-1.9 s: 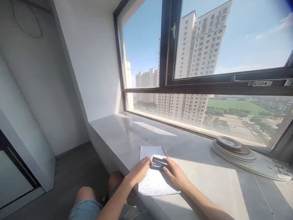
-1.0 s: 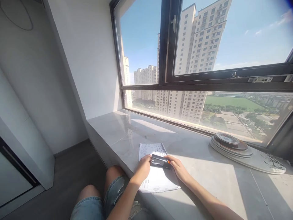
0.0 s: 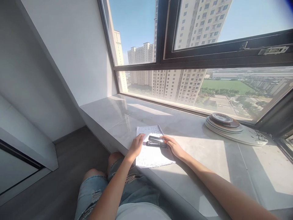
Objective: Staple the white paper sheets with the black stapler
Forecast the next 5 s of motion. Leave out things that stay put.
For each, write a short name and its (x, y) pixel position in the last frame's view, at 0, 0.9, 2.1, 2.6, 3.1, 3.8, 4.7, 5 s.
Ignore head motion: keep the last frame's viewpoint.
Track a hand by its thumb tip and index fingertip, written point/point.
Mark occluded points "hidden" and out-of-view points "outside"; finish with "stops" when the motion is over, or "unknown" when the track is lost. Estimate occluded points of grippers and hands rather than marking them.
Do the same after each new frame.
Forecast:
black stapler with orange button: (157, 142) (156, 142) (156, 140) (165, 134) (159, 138) (160, 139) stops
strip of silver staples: hidden hidden hidden hidden hidden (161, 142) (164, 134) (172, 129)
left hand: (143, 136)/(147, 135) (139, 133)/(144, 135) (144, 134)/(152, 137) (147, 138)/(148, 137) (149, 139)/(148, 136) (164, 143)/(159, 141) (169, 136)/(165, 135) (148, 118)/(150, 119)
right hand: (166, 141)/(161, 138) (161, 144)/(160, 140) (163, 148)/(156, 146) (168, 138)/(168, 135) (162, 141)/(164, 139) (167, 141)/(165, 136) (169, 139)/(165, 139) (174, 132)/(172, 133)

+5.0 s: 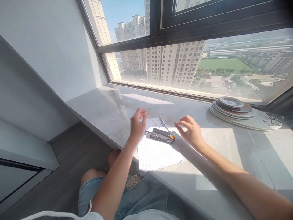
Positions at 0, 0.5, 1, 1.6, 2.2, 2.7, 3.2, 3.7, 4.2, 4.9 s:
strip of silver staples: (176, 123) (175, 120) (172, 115) stops
strip of silver staples: (139, 114) (138, 114) (137, 114) (136, 111) (151, 116) (153, 120) (150, 125) (151, 126) hidden hidden
left hand: (146, 113)/(148, 114) (138, 116)/(145, 112) (138, 115)/(140, 114) (136, 111)/(138, 111) (150, 116)/(152, 118) (152, 122)/(157, 121) (153, 128)/(154, 128) (151, 129)/(151, 128) (151, 129)/(150, 124) (156, 129)/(156, 124)
right hand: (178, 126)/(176, 127) (182, 128)/(177, 121) (181, 129)/(175, 126) (166, 143)/(162, 130) (169, 137)/(167, 131) (169, 136)/(168, 133) stops

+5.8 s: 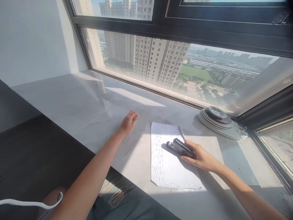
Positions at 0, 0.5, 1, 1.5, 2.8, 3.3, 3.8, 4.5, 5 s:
black stapler with orange button: (182, 149) (183, 151) (183, 151) (183, 151) (183, 151) (152, 135) (152, 135) (149, 136) (149, 136)
left hand: (138, 115)/(138, 120) (121, 111)/(124, 115) (99, 119)/(102, 115) (97, 121)/(102, 115) (97, 121)/(102, 115) (98, 119)/(103, 115) (98, 119)/(102, 115) (97, 120)/(101, 116) (96, 120)/(100, 117)
right hand: (183, 157)/(186, 153) (165, 129)/(163, 120) (126, 123)/(127, 115) (115, 137)/(104, 135) (137, 129)/(128, 129) (165, 135)/(162, 135) (160, 148)/(161, 142) (162, 146)/(160, 135) (162, 146)/(159, 143)

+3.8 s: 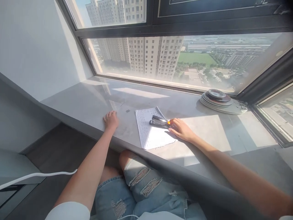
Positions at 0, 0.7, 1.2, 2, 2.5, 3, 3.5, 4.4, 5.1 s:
black stapler with orange button: (160, 122) (158, 123) (158, 123) (158, 122) (156, 121) (159, 123) (172, 114) (171, 117) (172, 121)
left hand: (115, 116)/(117, 112) (114, 116)/(116, 113) (113, 117)/(115, 114) (115, 122)/(115, 119) (148, 125)/(149, 119) (147, 125)/(149, 120) (149, 125)/(149, 121) (164, 129)/(163, 121) (164, 128)/(164, 120)
right hand: (169, 129)/(169, 126) (170, 127)/(168, 120) (171, 127)/(168, 125) (170, 126)/(167, 121) (167, 127)/(163, 119) (168, 129)/(167, 125) (180, 117)/(179, 114) (178, 121)/(176, 115) (184, 122)/(178, 118)

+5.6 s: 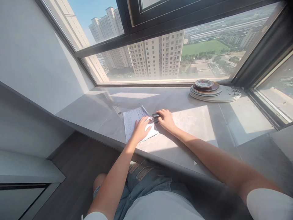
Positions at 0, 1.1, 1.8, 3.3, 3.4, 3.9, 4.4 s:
black stapler with orange button: (158, 117) (157, 117) (157, 118) (162, 114) (160, 114) (151, 127) (146, 126)
white paper sheets with writing: (139, 125) (141, 125) (141, 125) (142, 125) (144, 126) (146, 128) (143, 127)
left hand: (150, 126)/(152, 120) (150, 127)/(157, 125) (150, 128)/(157, 125) (151, 128)/(156, 126) (153, 129)/(156, 129) (139, 127)/(141, 121) (134, 127)/(137, 124)
right hand: (160, 118)/(155, 115) (157, 114)/(155, 116) (158, 113)/(155, 116) (160, 114)/(161, 111) (158, 115)/(159, 111) (147, 128)/(147, 123) (152, 124)/(153, 123)

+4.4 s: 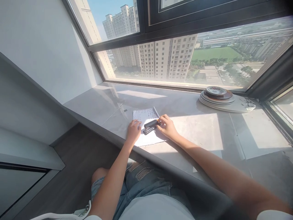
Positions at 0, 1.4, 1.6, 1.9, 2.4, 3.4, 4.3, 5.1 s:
strip of silver staples: hidden hidden hidden hidden hidden (154, 128) (155, 127) (166, 113)
left hand: (139, 125)/(142, 123) (132, 119)/(134, 118) (131, 120)/(139, 118) (136, 122)/(143, 120) (139, 124)/(144, 122) (154, 128)/(155, 132) (155, 129)/(154, 128) (125, 113)/(125, 108)
right hand: (158, 125)/(159, 124) (157, 129)/(154, 125) (159, 126)/(153, 121) (160, 127)/(150, 124) (160, 126)/(152, 122) (157, 126)/(155, 120) (159, 127)/(156, 128) (171, 120)/(169, 116)

